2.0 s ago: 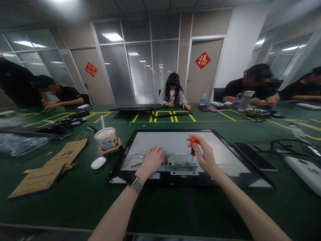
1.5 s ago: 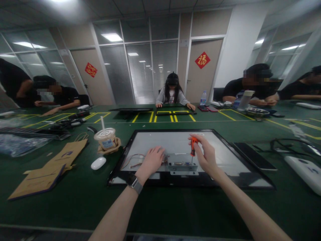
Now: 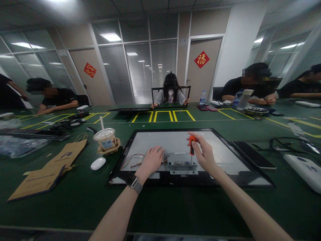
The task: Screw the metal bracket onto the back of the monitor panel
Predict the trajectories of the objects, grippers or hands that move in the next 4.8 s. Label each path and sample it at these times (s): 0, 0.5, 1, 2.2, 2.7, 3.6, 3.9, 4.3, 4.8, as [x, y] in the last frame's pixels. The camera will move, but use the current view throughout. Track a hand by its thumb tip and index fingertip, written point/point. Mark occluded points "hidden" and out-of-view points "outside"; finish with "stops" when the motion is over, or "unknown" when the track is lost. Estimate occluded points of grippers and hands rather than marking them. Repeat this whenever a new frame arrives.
orange and black screwdriver: [192, 151] [192, 151] [193, 150] [192, 151] [192, 151] [192, 150] [192, 149] [185, 151] [181, 154]
right hand: [193, 143]/[188, 135] [193, 143]/[189, 138] [196, 142]/[190, 135] [192, 143]/[188, 138] [192, 142]/[190, 136] [189, 143]/[188, 134] [191, 141]/[193, 132] [188, 145]/[190, 136] [183, 149]/[184, 140]

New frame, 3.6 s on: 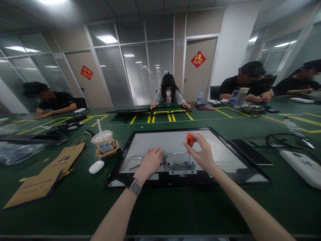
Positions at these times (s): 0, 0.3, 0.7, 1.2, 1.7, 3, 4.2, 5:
orange and black screwdriver: [190, 150] [190, 149] [183, 151] [180, 154] stops
right hand: [186, 143]/[186, 134] [189, 141]/[191, 132] [186, 145]/[188, 136] [181, 149]/[182, 140] [186, 144]/[182, 143] [184, 146]/[179, 144] [185, 143]/[180, 137] [185, 145]/[179, 140]

